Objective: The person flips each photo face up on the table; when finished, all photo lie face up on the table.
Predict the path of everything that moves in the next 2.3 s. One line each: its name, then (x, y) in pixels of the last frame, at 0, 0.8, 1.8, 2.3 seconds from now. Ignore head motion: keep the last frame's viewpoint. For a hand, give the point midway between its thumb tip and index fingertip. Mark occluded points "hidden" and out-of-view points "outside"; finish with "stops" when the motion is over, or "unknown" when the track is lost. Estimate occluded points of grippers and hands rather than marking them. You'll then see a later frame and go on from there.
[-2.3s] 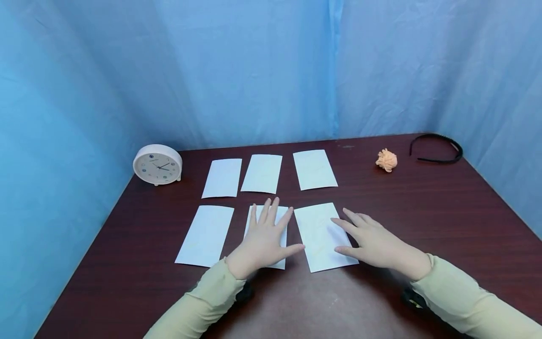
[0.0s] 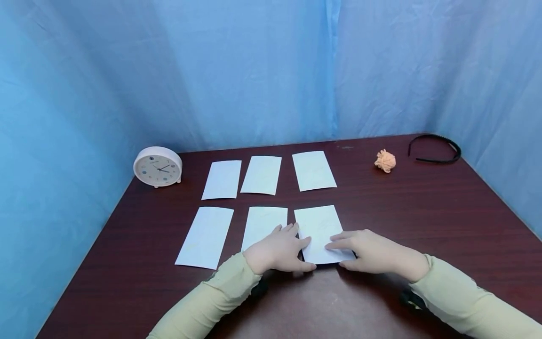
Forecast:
photo of silhouettes against pink sky: (324, 234) (321, 215) (327, 186) (324, 170)
left hand: (317, 251) (306, 222) (299, 198) (301, 193)
right hand: (337, 253) (346, 211) (350, 190) (344, 185)

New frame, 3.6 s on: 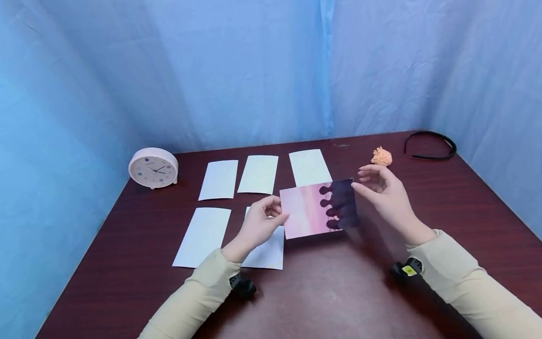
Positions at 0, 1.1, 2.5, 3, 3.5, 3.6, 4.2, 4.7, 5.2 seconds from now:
photo of silhouettes against pink sky: (319, 208) (317, 223) (308, 185) (315, 195) (315, 208) (316, 211) (323, 220) (323, 229) (325, 228)
left hand: (291, 211) (291, 211) (291, 190) (295, 198) (297, 204) (300, 206) (307, 222) (307, 241) (308, 239)
right hand: (358, 177) (343, 211) (334, 196) (339, 193) (339, 207) (340, 211) (344, 220) (343, 228) (345, 227)

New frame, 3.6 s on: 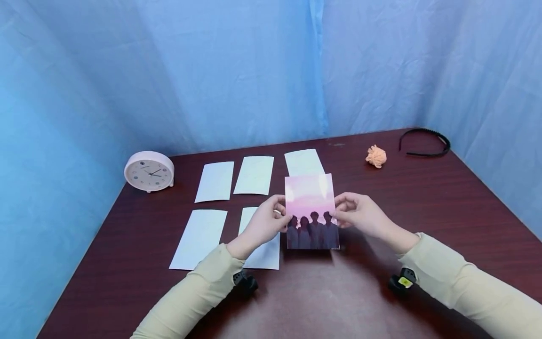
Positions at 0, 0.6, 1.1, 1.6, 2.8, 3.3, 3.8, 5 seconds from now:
photo of silhouettes against pink sky: (311, 211) (318, 220) (318, 228) stops
left hand: (295, 206) (303, 221) (303, 240) (304, 239) (305, 208) (284, 202) (258, 221) (256, 246)
right hand: (335, 210) (339, 219) (339, 227) (340, 226) (341, 216) (323, 212) (287, 227) (276, 251)

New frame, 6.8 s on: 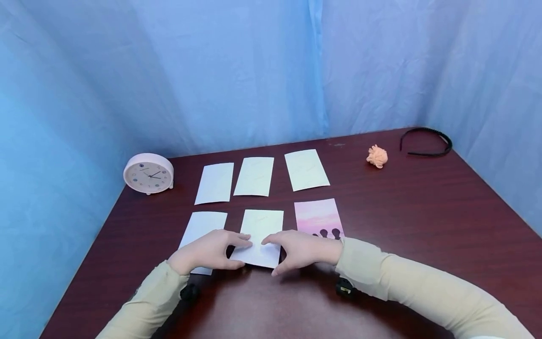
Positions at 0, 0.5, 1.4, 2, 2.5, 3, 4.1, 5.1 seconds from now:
photo of blue sunset road: (258, 238) (261, 230) (260, 212) (272, 191) (272, 183) (270, 186) (260, 217) (263, 223)
left hand: (253, 252) (249, 240) (246, 199) (244, 199) (248, 199) (248, 200) (237, 190) (252, 187)
right hand: (273, 257) (278, 248) (285, 205) (297, 192) (298, 192) (299, 192) (292, 196) (286, 220)

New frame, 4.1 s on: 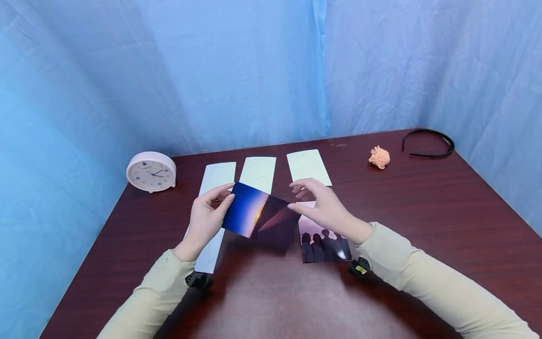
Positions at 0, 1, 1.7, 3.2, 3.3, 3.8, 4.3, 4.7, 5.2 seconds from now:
photo of blue sunset road: (263, 217) (265, 222) (265, 214) (262, 203) (262, 204) (260, 208) (264, 217) (263, 223) (263, 227)
left hand: (239, 189) (255, 186) (236, 188) (247, 202) (246, 203) (246, 201) (252, 210) (252, 217) (253, 220)
right hand: (294, 196) (288, 219) (289, 212) (285, 207) (285, 205) (286, 202) (288, 209) (286, 215) (285, 222)

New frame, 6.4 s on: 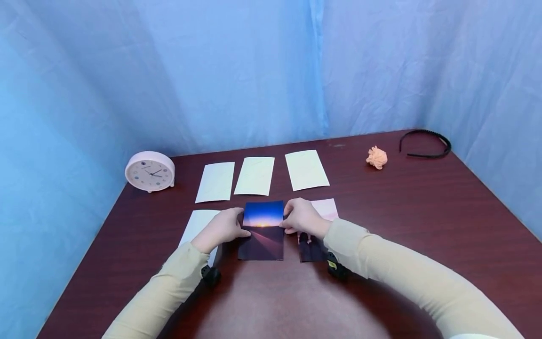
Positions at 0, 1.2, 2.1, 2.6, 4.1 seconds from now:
photo of a food dish: (199, 238) (199, 238) (201, 240) (201, 239) (200, 210)
left hand: (253, 220) (191, 232) (195, 251) (199, 255) (183, 210)
right hand: (286, 221) (234, 237) (222, 250) (223, 248) (227, 203)

